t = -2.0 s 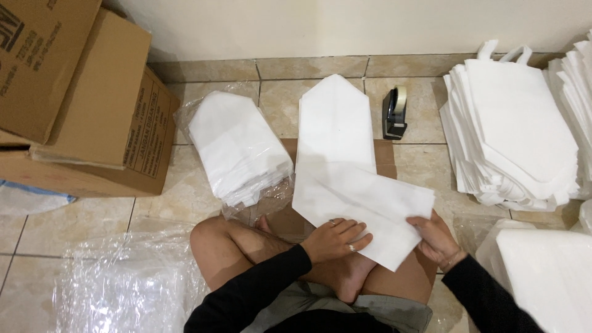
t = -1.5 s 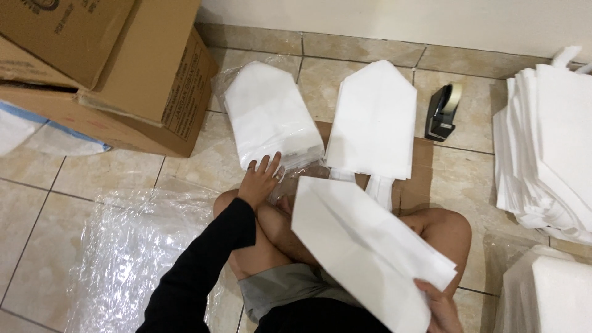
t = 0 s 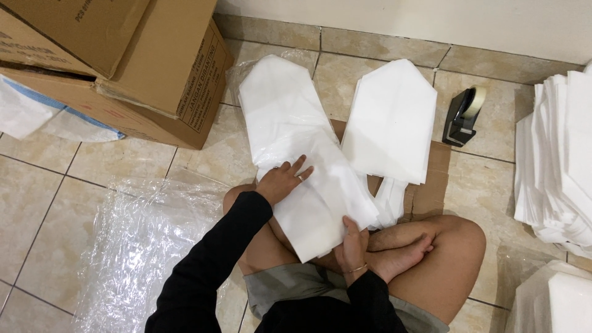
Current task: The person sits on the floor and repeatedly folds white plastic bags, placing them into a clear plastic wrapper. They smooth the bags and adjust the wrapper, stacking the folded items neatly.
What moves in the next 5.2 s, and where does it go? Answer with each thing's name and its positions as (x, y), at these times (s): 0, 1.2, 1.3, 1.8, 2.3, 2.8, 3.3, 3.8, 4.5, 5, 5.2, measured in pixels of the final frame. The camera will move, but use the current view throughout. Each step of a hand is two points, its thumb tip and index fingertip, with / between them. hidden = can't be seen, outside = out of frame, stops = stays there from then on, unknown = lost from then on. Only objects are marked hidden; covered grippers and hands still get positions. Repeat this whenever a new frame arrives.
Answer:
white fabric tote bag: (319, 192) (314, 180) (313, 180) (308, 173) (299, 158) (297, 147) (293, 133) (289, 127) (284, 118) (283, 112) (282, 109)
left hand: (287, 180)/(311, 167) (291, 193)/(274, 187) (287, 193)/(269, 178) (293, 206)/(293, 204) (290, 203)/(284, 187) (289, 193)/(284, 183) (284, 177)/(268, 163) (263, 170)/(268, 162) (240, 171)/(260, 159) (238, 166)/(261, 164) (265, 170)/(283, 170)
right hand: (346, 215)/(348, 211) (346, 208)/(348, 200) (343, 212)/(353, 198) (352, 202)/(355, 197) (352, 186)/(345, 183) (340, 186)/(337, 175) (334, 166)/(336, 151) (332, 166)/(332, 158) (317, 157)/(318, 147) (319, 158)/(326, 160) (318, 151)/(324, 150)

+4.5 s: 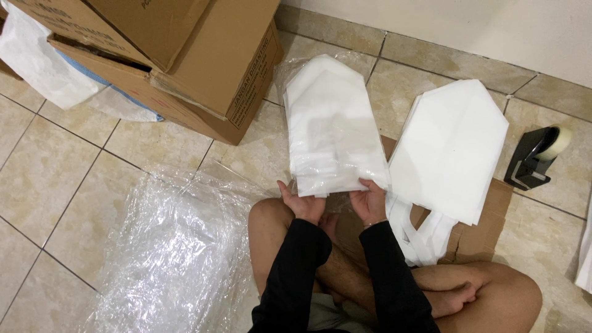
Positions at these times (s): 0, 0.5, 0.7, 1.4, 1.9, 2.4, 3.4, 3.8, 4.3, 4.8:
white fabric tote bag: (333, 131) (333, 126) (332, 121) (332, 117) (331, 117) (331, 116) (329, 119) (331, 126) stops
left hand: (277, 180)/(299, 169) (277, 177)/(299, 175) (303, 184)/(320, 184) (332, 177)/(320, 171) (325, 183)/(338, 187) (335, 182)/(345, 188) (334, 187)/(346, 193) (342, 190)/(348, 205) (420, 228)/(421, 215) (412, 198)/(404, 175)
right hand: (360, 178)/(363, 167) (362, 178)/(369, 182) (362, 170)/(369, 171) (343, 186)/(346, 166) (325, 177)/(324, 158) (327, 182)/(320, 164) (332, 188)/(322, 168) (337, 198)/(321, 179) (460, 221)/(462, 216) (460, 215)/(473, 210)

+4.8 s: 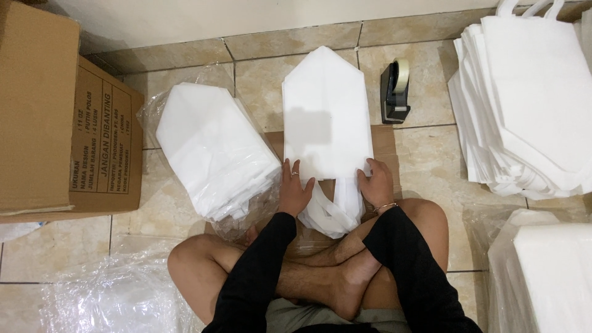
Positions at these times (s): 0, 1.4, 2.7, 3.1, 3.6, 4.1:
white fabric tote bag: (326, 118) (335, 159) (356, 235) (356, 246) (353, 264) (374, 259)
left hand: (312, 178)/(297, 161) (299, 177)/(297, 177) (290, 251)/(318, 243) (273, 245)/(314, 249) (282, 317)/(314, 302) (339, 302)/(331, 264)
right hand: (359, 172)/(368, 161) (398, 199)/(394, 172) (401, 255)/(398, 222) (416, 283)/(379, 250) (401, 259)/(403, 243) (405, 257)/(422, 245)

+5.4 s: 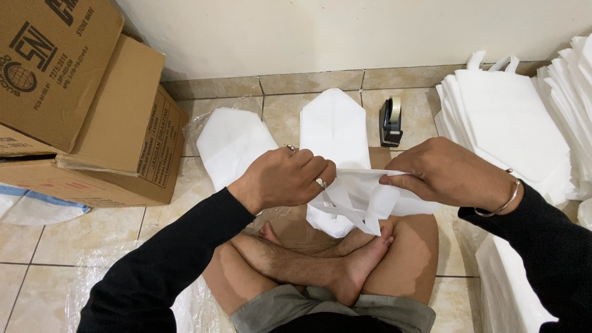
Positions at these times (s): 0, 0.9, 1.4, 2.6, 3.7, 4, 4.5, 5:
white fabric tote bag: (365, 192) (362, 173) (350, 130) (373, 192) (297, 242) (292, 234) (290, 241) (292, 233)
left hand: (315, 164)/(320, 169) (316, 157)/(322, 159) (320, 139)/(327, 134) (289, 215)/(292, 208) (260, 193)/(252, 195) (259, 189)/(266, 177) (262, 180)/(270, 176) (249, 199)/(254, 189)
right hand: (383, 184)/(389, 181) (395, 169)/(397, 167) (384, 154)/(394, 133) (405, 207)/(411, 204) (333, 265)/(338, 251) (323, 254)/(327, 242) stops

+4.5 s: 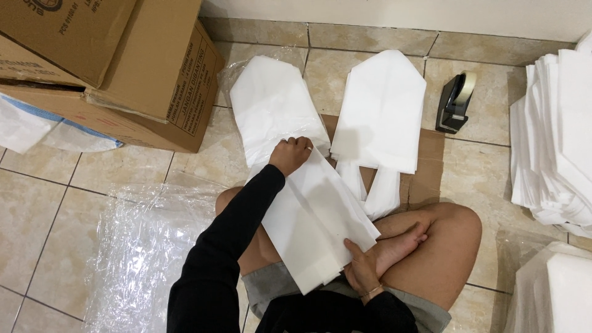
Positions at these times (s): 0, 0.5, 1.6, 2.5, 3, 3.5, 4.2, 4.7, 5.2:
white fabric tote bag: (314, 217) (318, 210) (294, 160) (278, 123) (279, 113) (275, 106) (278, 107) (278, 110) (276, 112)
clear plastic wrapper: (275, 110) (274, 110) (270, 125) (260, 108) (264, 106) (269, 110) (270, 111) (269, 111) (275, 117)
left hand: (294, 146)/(304, 144) (278, 165)/(284, 155) (255, 184)/(252, 188) (257, 186)/(254, 189) (255, 189)/(256, 189) (274, 175)/(275, 169) (279, 182)/(277, 182) (278, 176)/(275, 178) (283, 187)/(278, 188)
right hand: (346, 240)/(352, 227) (348, 236)/(353, 223) (318, 191)/(316, 184) (290, 147)/(291, 142) (293, 133)/(296, 133) (302, 132)/(304, 140) (305, 141)/(315, 137) (280, 169)/(275, 147) (280, 167)/(272, 149)

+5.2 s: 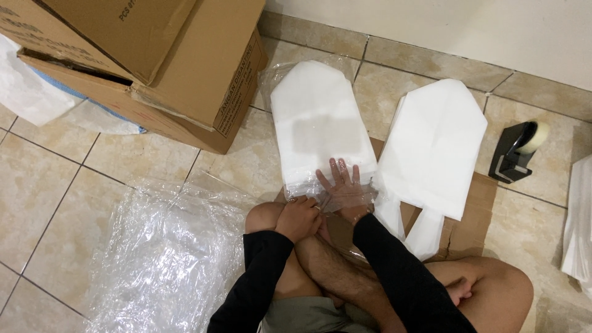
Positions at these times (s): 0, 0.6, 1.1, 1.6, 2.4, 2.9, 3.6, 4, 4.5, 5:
white fabric tote bag: (432, 149) (432, 149) (432, 147) (429, 145) (467, 178) (489, 226) (509, 278) (505, 296) (519, 265) (506, 267)
left hand: (320, 215)/(314, 214) (421, 223)/(424, 212) (412, 195)/(399, 174) (402, 202)/(393, 186) (425, 225)/(429, 198) (432, 224)/(466, 210) (486, 246)/(551, 277) (479, 269)/(525, 285) (523, 299)/(570, 303) (512, 288)/(546, 291)
right hand: (319, 191)/(314, 172) (458, 212)/(463, 207) (450, 209)/(459, 205) (450, 205)/(460, 200) (528, 226)/(525, 210) outside outside outside outside outside

